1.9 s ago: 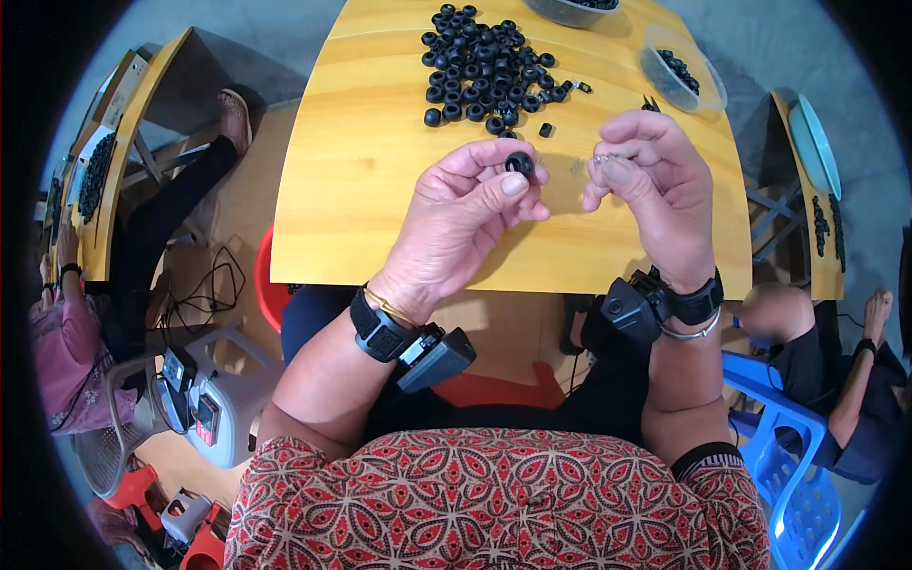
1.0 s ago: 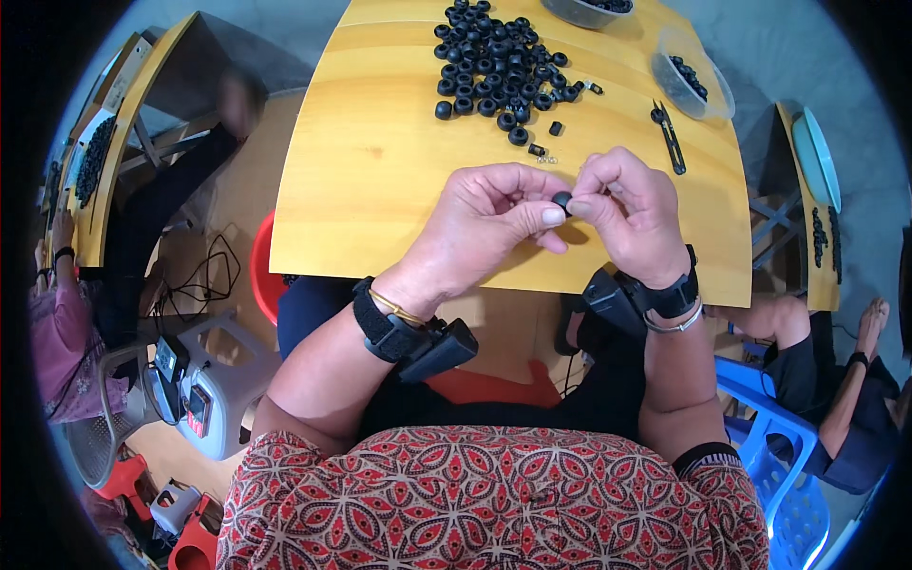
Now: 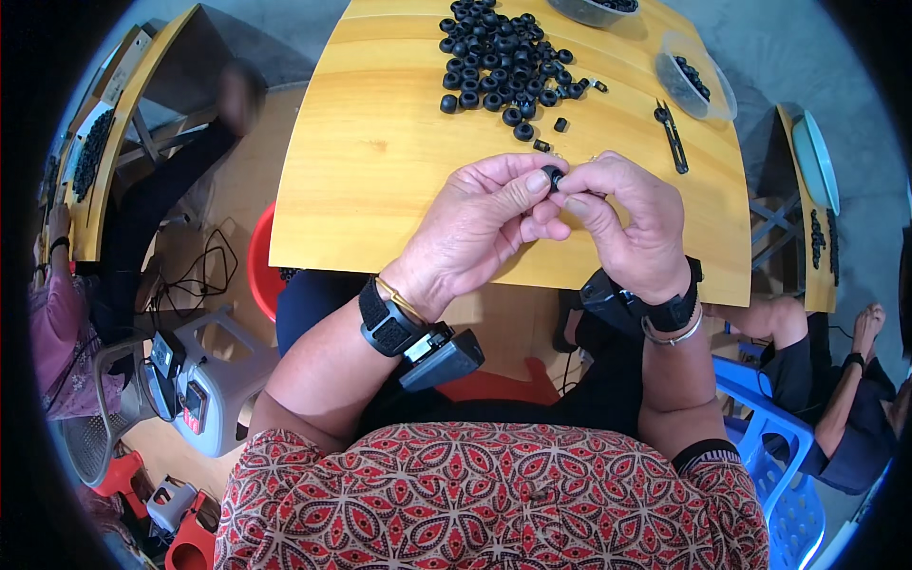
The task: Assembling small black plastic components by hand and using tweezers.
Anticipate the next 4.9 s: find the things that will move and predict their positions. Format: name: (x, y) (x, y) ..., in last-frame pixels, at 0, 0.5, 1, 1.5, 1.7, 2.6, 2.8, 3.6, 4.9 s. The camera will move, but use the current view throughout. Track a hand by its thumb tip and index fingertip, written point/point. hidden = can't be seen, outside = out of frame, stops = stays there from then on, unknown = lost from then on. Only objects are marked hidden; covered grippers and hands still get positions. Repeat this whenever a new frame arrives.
round black plastic shell: (551, 178) (567, 207) (564, 193) (545, 166) (545, 164) (546, 167) (551, 173) (553, 178) (558, 193)
small black plastic plunger: (561, 124) (561, 124) (570, 144) (582, 171) (573, 171) (563, 175) (566, 178) (567, 188) (565, 206)
small metal spring: (564, 192) (570, 207) (567, 193) (552, 168) (552, 165) hidden hidden hidden hidden
left hand: (535, 172)/(561, 165) (558, 196)/(576, 201) (551, 184)/(573, 185) (527, 162)/(552, 155) (531, 161)/(556, 155) (536, 167)/(552, 159) (542, 172)/(557, 163) (545, 175)/(559, 162) (545, 181)/(567, 193)
right hand: (572, 195)/(567, 178) (606, 146)/(597, 131) (586, 121)/(578, 107) (593, 172)/(588, 160) (584, 171)/(580, 164) (572, 176)/(573, 170) (573, 181)/(577, 179) (572, 186)/(579, 181) (571, 207)/(555, 181)

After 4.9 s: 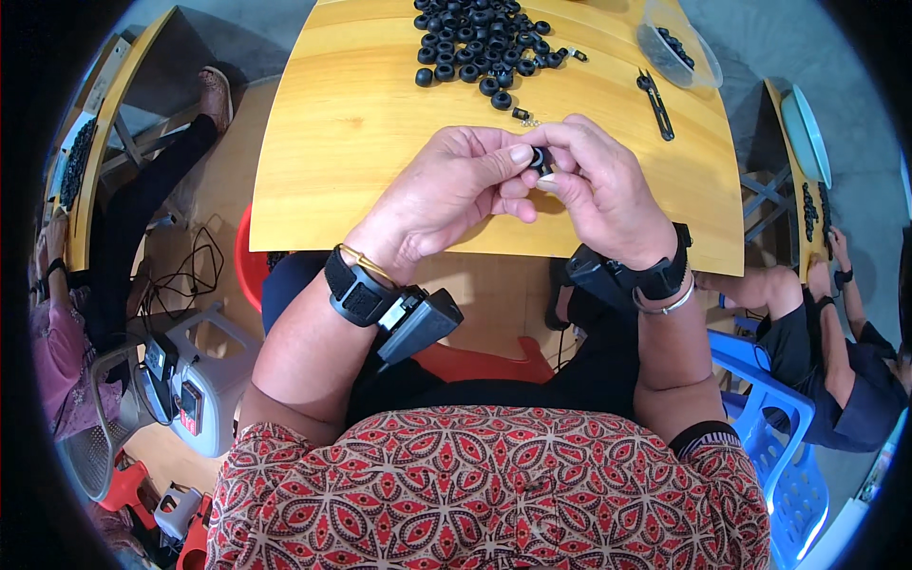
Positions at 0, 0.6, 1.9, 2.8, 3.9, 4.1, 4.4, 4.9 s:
round black plastic shell: (539, 158) (529, 154) (545, 159) (570, 204) (571, 138) (581, 158) (640, 135) hidden
small black plastic plunger: (546, 170) (534, 174) hidden hidden (590, 140) (596, 160) hidden hidden
left hand: (525, 147)/(548, 159) (534, 148)/(555, 171) (532, 140)/(552, 165) (630, 280)/(614, 160) (553, 136)/(565, 136) (562, 152)/(576, 159) (578, 173)/(593, 183) (553, 159)/(578, 174)
right hand: (554, 172)/(535, 146) (534, 184)/(524, 140) (528, 180)/(527, 143) (533, 224)/(548, 182) (588, 146)/(592, 131) (595, 170)/(600, 147) (645, 145)/(646, 124) (600, 57)/(601, 44)

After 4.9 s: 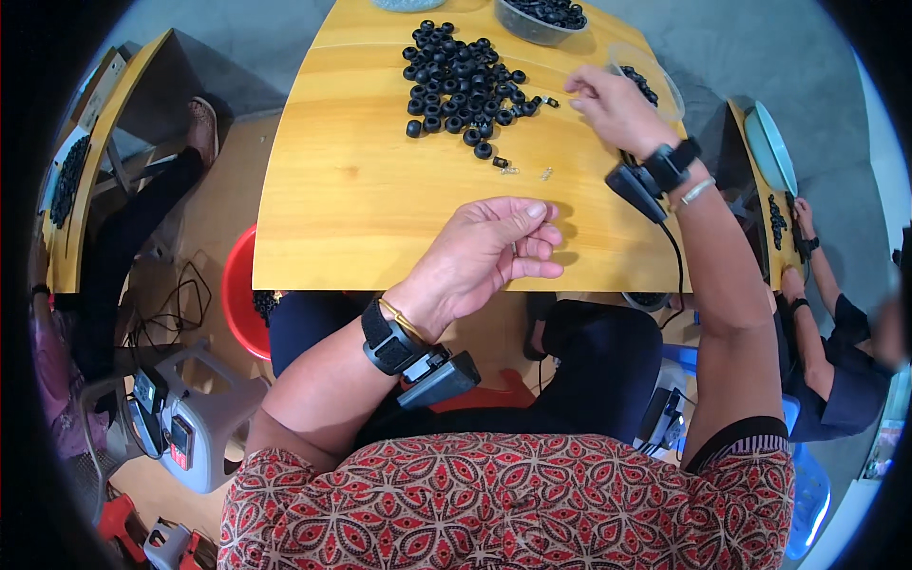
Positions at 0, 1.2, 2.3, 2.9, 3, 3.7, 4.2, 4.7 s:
round black plastic shell: (529, 108) (529, 108) (531, 107) (543, 111) (539, 117) (544, 177) (543, 177) (533, 177)
small metal spring: hidden hidden hidden hidden hidden (599, 167) (593, 172) (566, 181)
left hand: (533, 203)/(556, 214) (536, 204)/(561, 219) (532, 199)/(560, 213) (526, 193)/(554, 202) (519, 189)/(548, 196) (516, 180)/(545, 165) (518, 180)/(534, 156) (502, 169)/(537, 164)
right hand: (573, 101)/(574, 88) (545, 79)/(548, 72) (546, 107)/(537, 93) (544, 121)/(540, 108) (546, 129)/(540, 116) (610, 163)/(592, 146) (608, 165)/(597, 155) (578, 177)/(576, 163)

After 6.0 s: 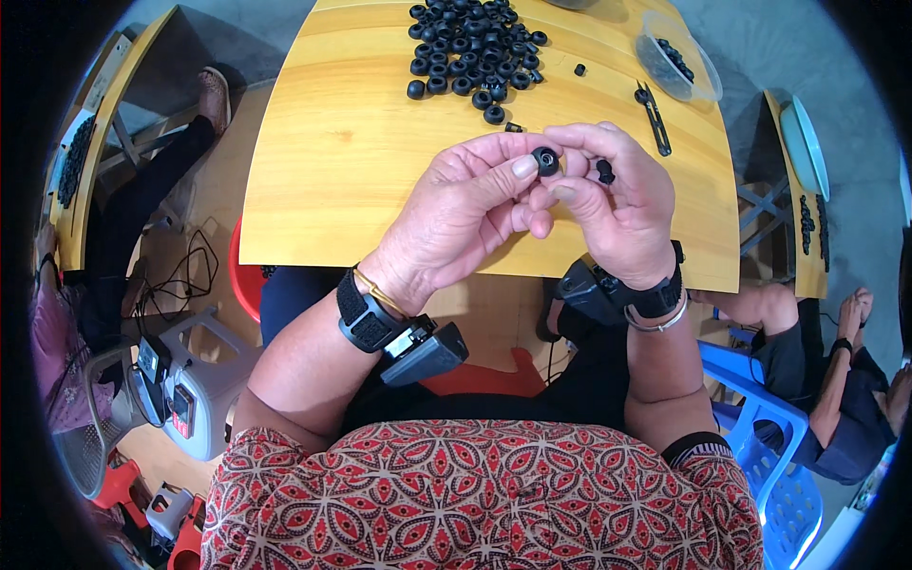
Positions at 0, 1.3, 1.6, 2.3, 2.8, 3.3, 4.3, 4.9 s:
small black plastic plunger: (604, 171) (611, 142) (585, 151) (577, 156) (565, 157) (563, 162) stops
right hand: (552, 173)/(554, 136) (637, 144)/(590, 117) (604, 147)/(572, 122) (591, 152)/(590, 142) (576, 158)/(581, 147) (571, 168)/(578, 167) (559, 173)/(560, 162) (574, 164)/(575, 162)

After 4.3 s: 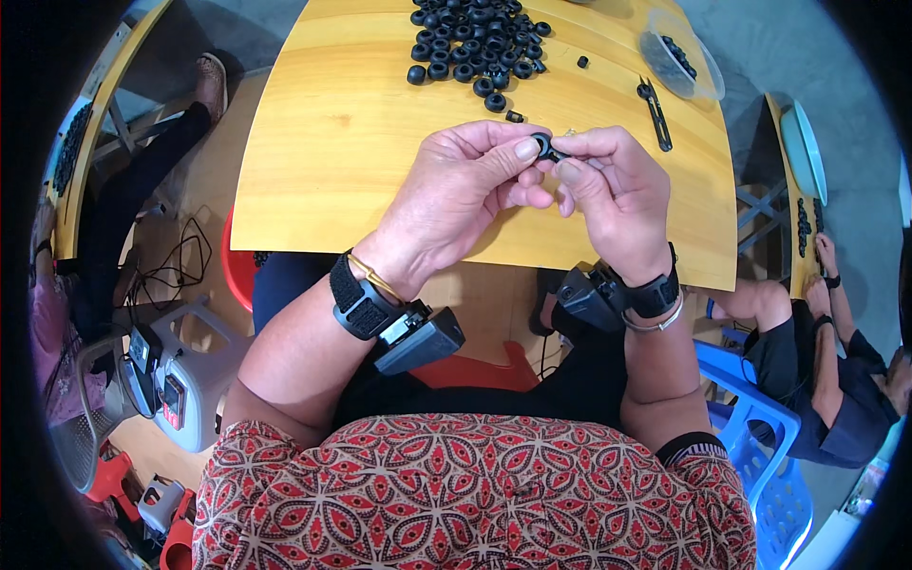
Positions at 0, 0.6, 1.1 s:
right hand: (562, 162)/(563, 150) (577, 153)/(579, 151) (564, 171)/(575, 165)

